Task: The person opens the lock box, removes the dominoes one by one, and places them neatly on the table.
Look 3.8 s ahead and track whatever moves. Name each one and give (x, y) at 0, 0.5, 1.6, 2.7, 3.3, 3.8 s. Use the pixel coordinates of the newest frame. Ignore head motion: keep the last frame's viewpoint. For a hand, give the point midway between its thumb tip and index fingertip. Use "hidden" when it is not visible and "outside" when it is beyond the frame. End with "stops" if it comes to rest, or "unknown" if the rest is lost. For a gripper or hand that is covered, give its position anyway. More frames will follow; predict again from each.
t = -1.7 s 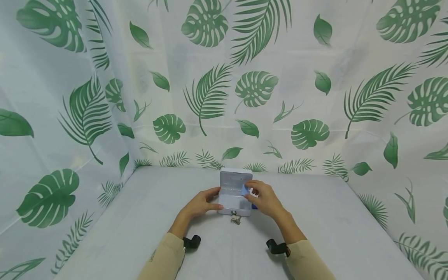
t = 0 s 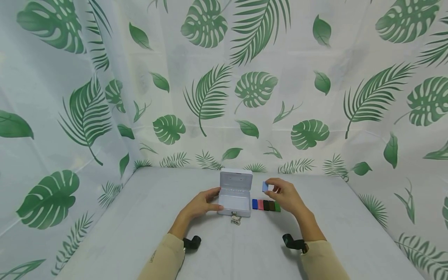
light blue domino: (265, 187) (269, 188) (277, 192) (282, 198) (283, 203) (283, 205)
right hand: (272, 187) (276, 189) (284, 193) (289, 198) (290, 203) (290, 205)

